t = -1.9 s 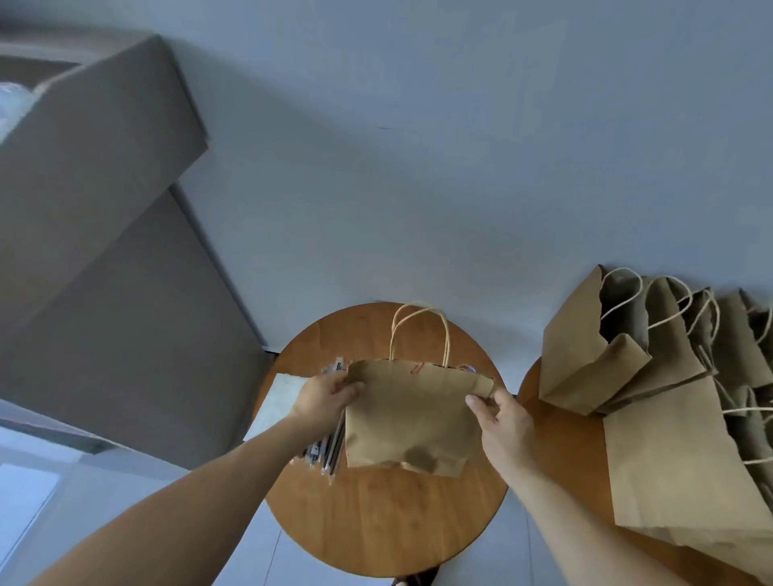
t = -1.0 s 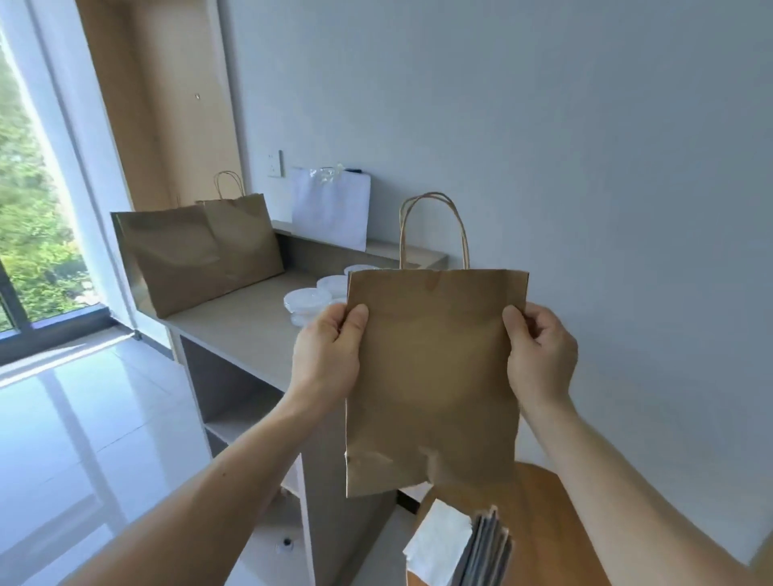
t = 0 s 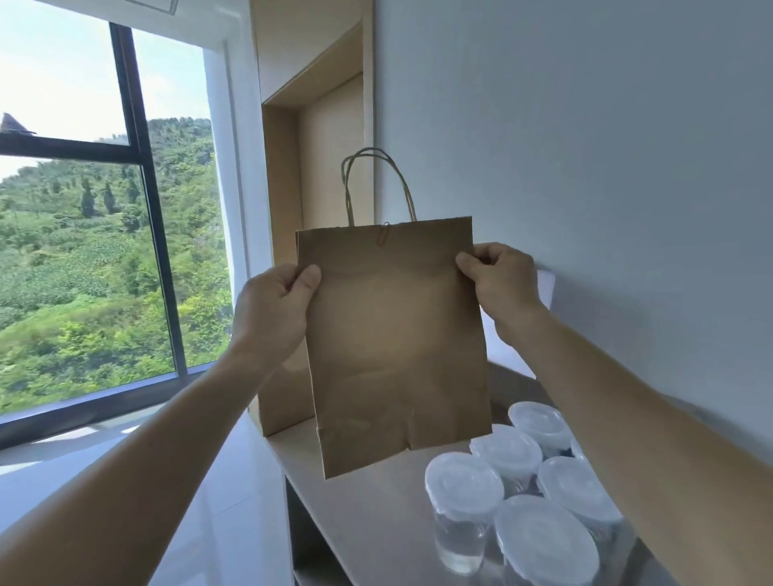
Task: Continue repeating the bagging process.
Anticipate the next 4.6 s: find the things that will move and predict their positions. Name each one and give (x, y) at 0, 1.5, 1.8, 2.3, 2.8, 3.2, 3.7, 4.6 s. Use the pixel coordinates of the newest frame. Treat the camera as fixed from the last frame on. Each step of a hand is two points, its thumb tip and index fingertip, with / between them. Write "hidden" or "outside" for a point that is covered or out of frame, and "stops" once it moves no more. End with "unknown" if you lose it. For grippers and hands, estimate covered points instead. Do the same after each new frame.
left hand: (312, 265)/(308, 291) (360, 327)/(341, 337) (361, 329)/(352, 341) (398, 349)/(386, 319) (540, 427)/(517, 386) (766, 580)/(712, 493) outside unknown
right hand: (459, 256)/(456, 257) (424, 300)/(419, 304) (422, 301)/(432, 298) (431, 340)/(447, 329) (605, 431)/(619, 404) outside unknown

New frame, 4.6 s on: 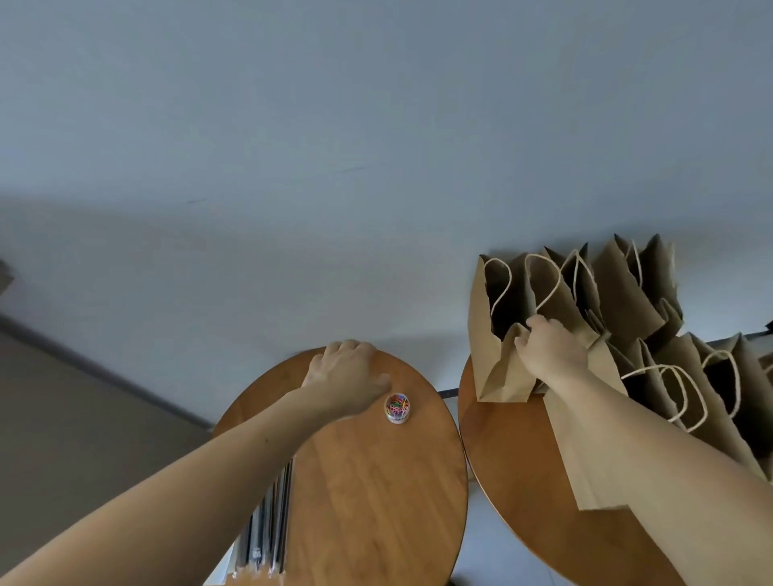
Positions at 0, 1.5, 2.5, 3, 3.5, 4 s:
brown paper bag: (505, 335) (268, 529) outside stops
left hand: (384, 374)/(375, 345) (277, 526)/(273, 552) (211, 423)/(214, 383) outside outside outside
right hand: (521, 332)/(530, 321) (317, 563)/(326, 539) (231, 462)/(261, 417) outside outside outside

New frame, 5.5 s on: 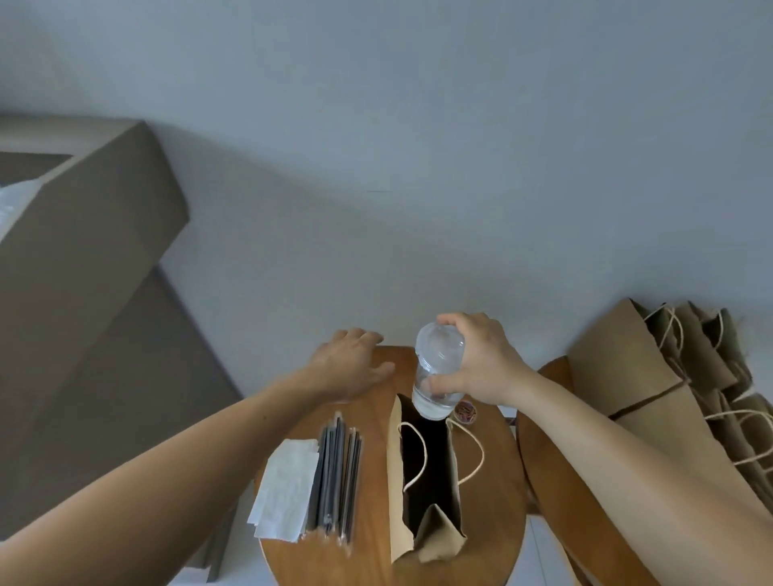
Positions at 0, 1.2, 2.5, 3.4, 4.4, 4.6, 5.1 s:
clear lidded plastic cup: (437, 369) (416, 485) (411, 488) (420, 484) stops
left hand: (393, 361)/(380, 333) (383, 482)/(384, 491) (399, 508)/(388, 469) (256, 475)/(260, 469) (271, 477)/(263, 465) (284, 473)/(285, 478) (268, 480)/(273, 476)
right hand: (423, 383)/(437, 315) (421, 510)/(407, 443) (413, 474)/(408, 472) (298, 487)/(306, 491) (301, 480)/(299, 477) (303, 473)/(303, 469) (332, 487)/(338, 489)

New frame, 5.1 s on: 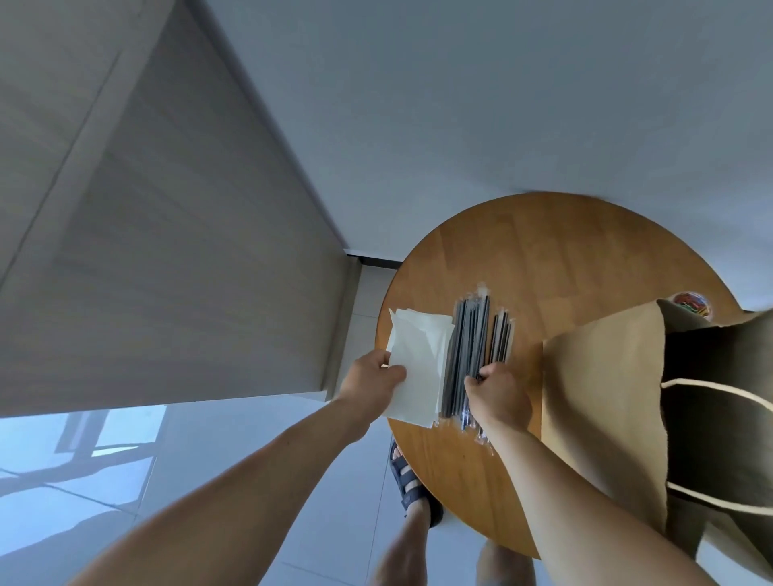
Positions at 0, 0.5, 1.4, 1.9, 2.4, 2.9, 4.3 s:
brown paper bag: (658, 429) (658, 429) (658, 429) (658, 429) (658, 435) (681, 436) (667, 422)
white paper napkin: (418, 366) (436, 343) outside outside outside outside hidden
wrapped black straw: (495, 356) (468, 338) (762, 358) outside outside (770, 364) (612, 381)
left hand: (400, 366)/(404, 359) (422, 353)/(428, 363) outside outside (690, 447)/(629, 403) (629, 433)/(640, 449) (606, 427)/(622, 426)
right hand: (470, 373)/(476, 374) (462, 373)/(466, 369) outside/(732, 287) outside outside outside/(769, 345) (633, 398)/(633, 371)

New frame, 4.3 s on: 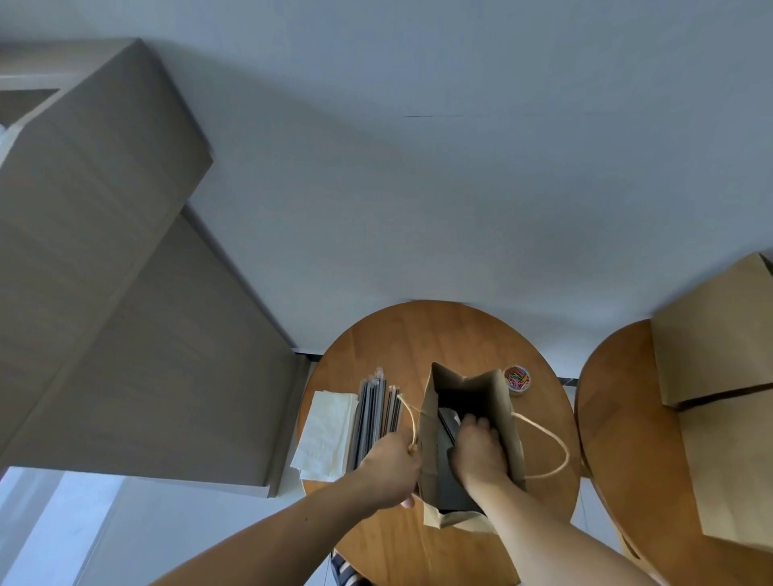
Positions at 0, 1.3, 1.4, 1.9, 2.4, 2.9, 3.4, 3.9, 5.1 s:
brown paper bag: (469, 449) (457, 453) (460, 458) (471, 473) (480, 471) (482, 473) (482, 454) stops
left hand: (415, 450)/(425, 448) (457, 459)/(446, 466) (455, 461)/(447, 470) (446, 455)/(446, 468) (458, 448)/(465, 440) (478, 437)/(478, 435) (462, 408)/(467, 411) (465, 405)/(455, 418) (470, 407)/(463, 415)
right hand: (458, 438)/(461, 420) (476, 439)/(472, 425) (491, 430)/(494, 403) (520, 452)/(506, 395) (522, 445)/(524, 447) (505, 443)/(518, 444) (533, 388)/(530, 397) (513, 384)/(518, 386) (523, 390)/(525, 389)

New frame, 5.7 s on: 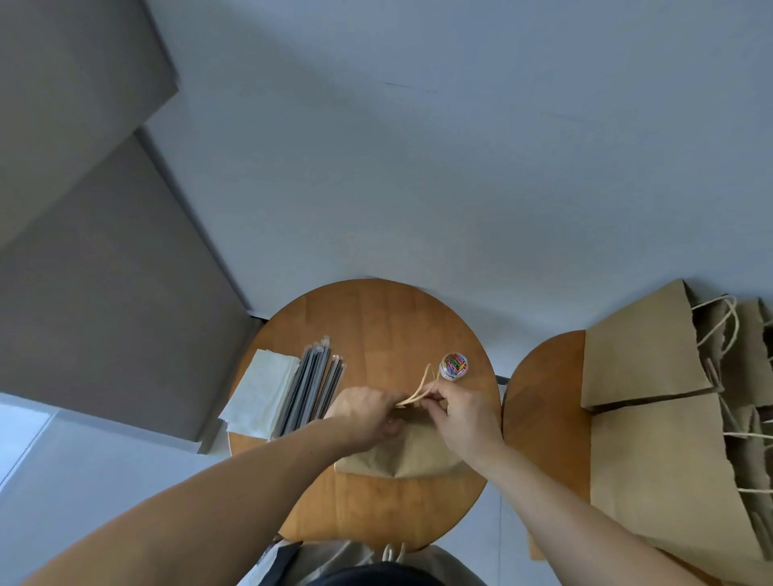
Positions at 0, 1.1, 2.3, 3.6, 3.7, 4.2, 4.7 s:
brown paper bag: (402, 446) (401, 446) (405, 442) outside hidden hidden outside
red paper clip: (420, 405) (408, 417) hidden hidden hidden hidden hidden
left hand: (400, 416)/(399, 405) (399, 406)/(394, 418) (359, 431)/(356, 437) unknown
right hand: (422, 403)/(419, 396) (408, 408)/(406, 406) (454, 433)/(457, 411) unknown

